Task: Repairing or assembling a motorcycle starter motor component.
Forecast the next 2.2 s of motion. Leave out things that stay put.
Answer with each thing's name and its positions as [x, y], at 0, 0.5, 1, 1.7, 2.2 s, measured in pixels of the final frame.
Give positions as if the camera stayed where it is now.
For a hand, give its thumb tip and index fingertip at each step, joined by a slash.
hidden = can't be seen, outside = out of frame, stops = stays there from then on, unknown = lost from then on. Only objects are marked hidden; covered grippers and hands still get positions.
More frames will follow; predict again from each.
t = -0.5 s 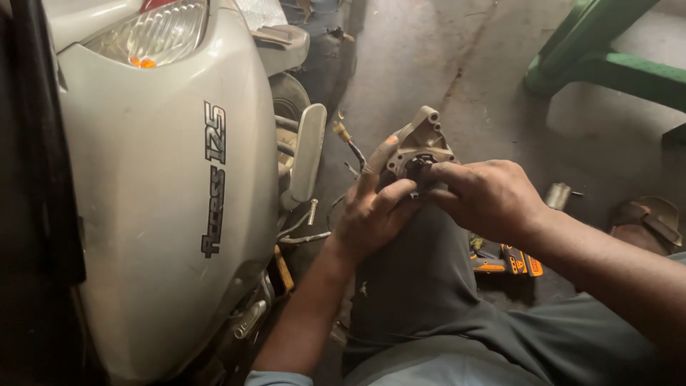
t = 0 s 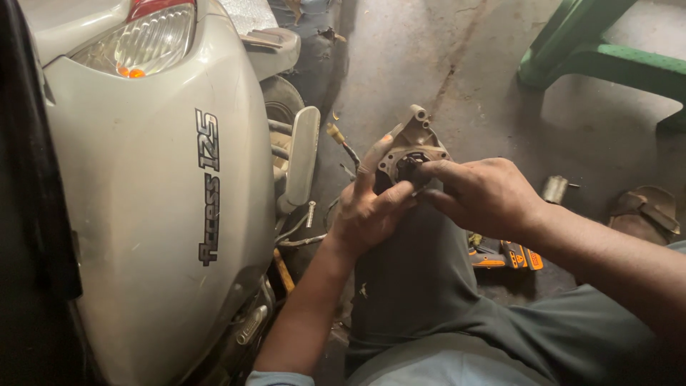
metal starter motor end housing with brush holder: [412, 155] [414, 149] [413, 140] [401, 127] [377, 127]
left hand: [420, 198]/[412, 184] [422, 192]/[413, 171] [417, 181]/[416, 166] [416, 162]/[403, 148] [396, 163]/[381, 151]
right hand: [429, 199]/[425, 171] [426, 186]/[423, 167] [426, 180]/[419, 156] [497, 116]/[500, 108] [500, 185]/[505, 183]

